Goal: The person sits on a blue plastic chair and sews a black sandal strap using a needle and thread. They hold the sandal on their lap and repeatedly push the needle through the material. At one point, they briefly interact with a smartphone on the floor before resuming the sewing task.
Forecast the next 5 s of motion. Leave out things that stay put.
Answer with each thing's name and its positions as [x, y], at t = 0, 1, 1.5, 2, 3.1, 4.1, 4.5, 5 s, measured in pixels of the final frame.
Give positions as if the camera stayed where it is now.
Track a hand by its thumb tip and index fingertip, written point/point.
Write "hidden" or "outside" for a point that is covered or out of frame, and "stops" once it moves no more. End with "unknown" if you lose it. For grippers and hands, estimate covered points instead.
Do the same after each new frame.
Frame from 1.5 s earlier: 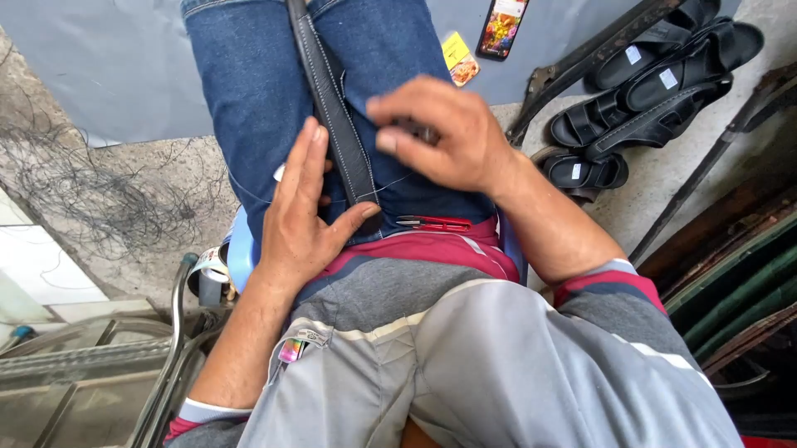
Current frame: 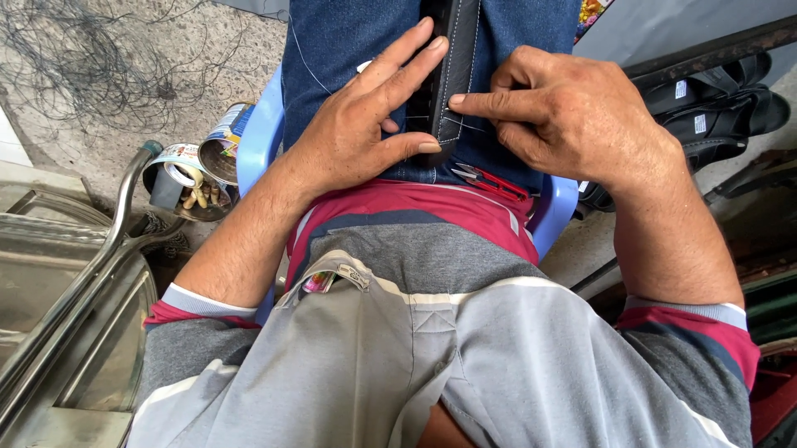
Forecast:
sewing awl needle: [479, 109] [479, 107] [473, 108] [470, 108] [533, 88] [483, 125] [507, 142] [500, 119]
thin white thread: [471, 126] [471, 126] [471, 126] [407, 120] [483, 90] [452, 118] [453, 130] [484, 97]
left hand: [438, 143]/[440, 48] [452, 145]/[448, 49] [449, 151]/[445, 47] [366, 139]/[371, 129] [416, 125]/[455, 83] [438, 151]/[441, 141] [435, 150]/[439, 141] [397, 142]/[414, 116]
right hand: [502, 114]/[455, 97] [492, 110]/[456, 98] [468, 104]/[458, 103] [470, 114]/[455, 99] [563, 114]/[517, 70] [469, 129]/[490, 129] [465, 175]/[457, 177] [564, 87]/[614, 41]

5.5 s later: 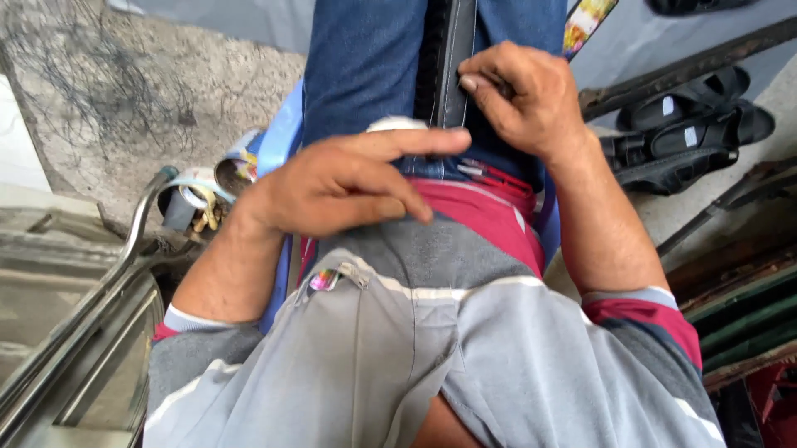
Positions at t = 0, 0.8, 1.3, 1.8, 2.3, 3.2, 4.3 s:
sewing awl needle: [496, 85] [509, 98] [476, 97] [477, 91] [479, 91] [471, 96] [480, 94]
thin white thread: [476, 97] [459, 97] [469, 109] [469, 109] [469, 109] [469, 109] [443, 90]
left hand: [403, 208]/[428, 218] [395, 116]/[418, 94] [434, 128]/[430, 85] [440, 133]/[435, 96] [438, 133]/[437, 98] [442, 134]/[439, 101] [428, 102]/[431, 67]
right hand: [469, 78]/[468, 73] [479, 99]/[481, 93] [500, 104]/[464, 85] [500, 95]/[460, 83] [499, 96]/[458, 81] [478, 96]/[456, 83] [478, 102]/[466, 84]

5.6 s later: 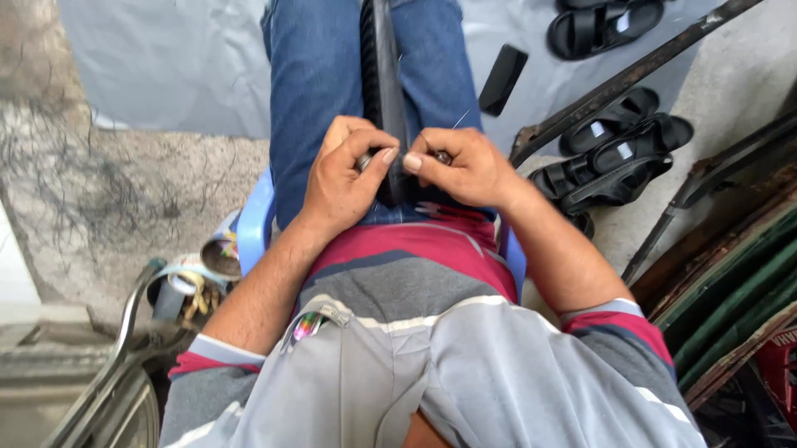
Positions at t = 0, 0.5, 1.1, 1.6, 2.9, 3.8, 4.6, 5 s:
black sandal with white stitching: [382, 93] [384, 119] stops
sewing awl needle: [443, 152] [424, 157] [425, 145] [427, 133] [412, 137] stops
thin white thread: [458, 122] [402, 155] [422, 145] [400, 148] [403, 145] [403, 145] hidden hidden
left hand: [393, 151]/[398, 141] [393, 180]/[397, 172] [363, 168]/[369, 135] [358, 223]/[376, 244] [385, 172]/[373, 126] [386, 176]/[376, 146] [388, 180]/[379, 148] [402, 180]/[390, 148]
right hand: [406, 164]/[411, 171] [416, 163]/[437, 160] [461, 128]/[448, 100] [405, 131]/[398, 124] [425, 139]/[397, 131] [432, 134]/[398, 129] [416, 137]/[394, 133] [411, 133]/[400, 131]

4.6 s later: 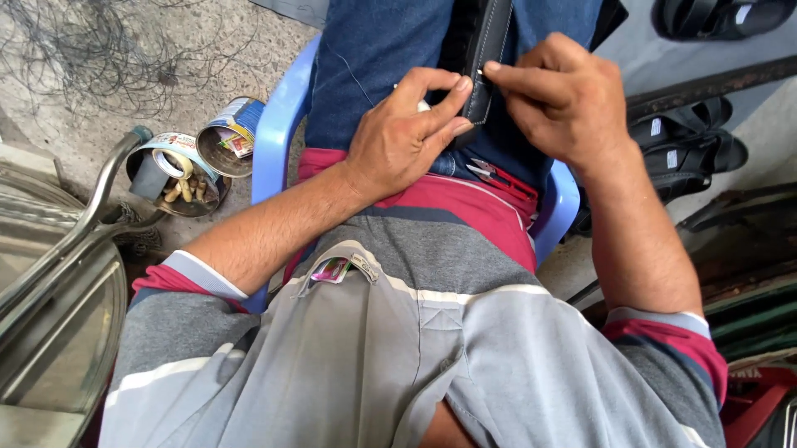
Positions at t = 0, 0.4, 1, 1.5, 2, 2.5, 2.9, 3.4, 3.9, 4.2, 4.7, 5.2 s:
black sandal with white stitching: [477, 55] [479, 49] [487, 55] [496, 54] [510, 22] [522, 13] [520, 11] [511, 23] stops
sewing awl needle: [503, 81] [508, 78] [512, 92] [515, 91] [600, 83] [588, 135] [567, 116] [584, 13] [584, 23] stops
thin white thread: hidden hidden [462, 104] [480, 87] [537, 77] [551, 87] [515, 101] [522, 103] stops
left hand: [462, 126]/[471, 84] [475, 130]/[481, 88] [436, 120]/[443, 123] [466, 103]/[480, 71] [505, 102]/[518, 57] [515, 93]/[518, 87] [485, 115]/[496, 107] [480, 127]/[487, 121] stops
right hand: [511, 83]/[490, 69] [509, 75]/[498, 69] [515, 96]/[504, 81] [510, 100]/[503, 77] [607, 116]/[588, 60] [531, 146]/[598, 33] [533, 98]/[534, 105] outside outside outside outside outside

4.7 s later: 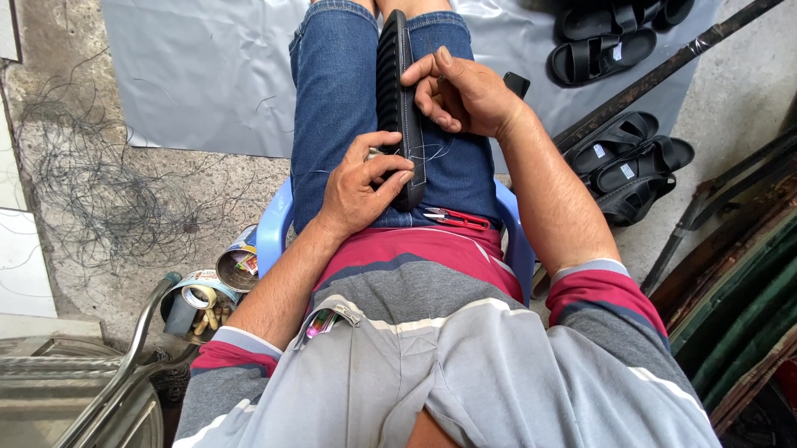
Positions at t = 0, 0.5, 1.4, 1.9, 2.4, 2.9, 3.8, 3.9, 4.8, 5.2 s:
black sandal with white stitching: [398, 107] [399, 109] [400, 124] [402, 120] [397, 122] stops
sewing awl needle: [443, 92] [441, 94] [455, 151] [433, 155] [628, 85] [446, 129] [456, 131] [459, 134] [430, 139] [428, 139]
thin white thread: [430, 151] [430, 153] [414, 163] [418, 163] [443, 141] [422, 156] [415, 148] [412, 146] [421, 147] [421, 147]
left hand: [408, 175]/[409, 168] [407, 173]/[409, 167] [396, 162]/[399, 157] [411, 183]/[413, 178] [370, 167]/[383, 140] [370, 187]/[378, 178] [371, 173]/[394, 136] [375, 169]/[392, 137] [410, 178]/[397, 144] [406, 176]/[394, 148]
right hand: [439, 50]/[405, 81] [439, 51]/[404, 82] [425, 164]/[426, 164] [430, 166]/[445, 160] [606, 56]/[603, 55] [428, 135]/[423, 126] [422, 140]/[421, 134] [425, 144]/[425, 138] [444, 139]/[415, 133] [442, 139]/[413, 134]

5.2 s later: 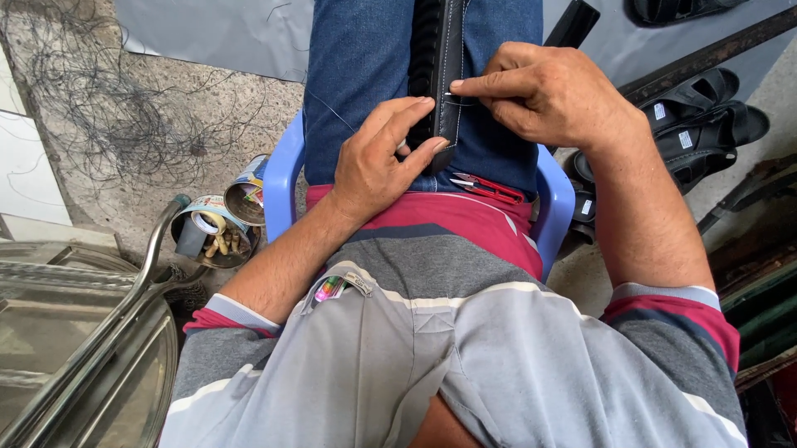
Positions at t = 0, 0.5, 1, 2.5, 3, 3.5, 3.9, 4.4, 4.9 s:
sewing awl needle: [473, 95] [465, 99] [458, 93] [544, 69] [543, 90] [491, 109] [734, 45] [491, 82] [485, 81]
thin white thread: [463, 105] [463, 105] [463, 105] [480, 82] [482, 84] [456, 104] [484, 81] [452, 109] [431, 99]
left hand: [440, 141]/[430, 104] [436, 139]/[431, 105] [431, 138]/[427, 105] [434, 110]/[450, 66] [463, 97]/[465, 90] [440, 130]/[445, 118] [429, 132]/[437, 123] [397, 125]/[403, 117] [430, 131]/[420, 66]
right hand: [491, 97]/[456, 86] [472, 100]/[450, 87] [459, 93]/[446, 89] [566, 92]/[526, 54] [497, 107]/[502, 40] [463, 124]/[468, 114] outside [470, 80]/[472, 75] [467, 76]/[465, 69]

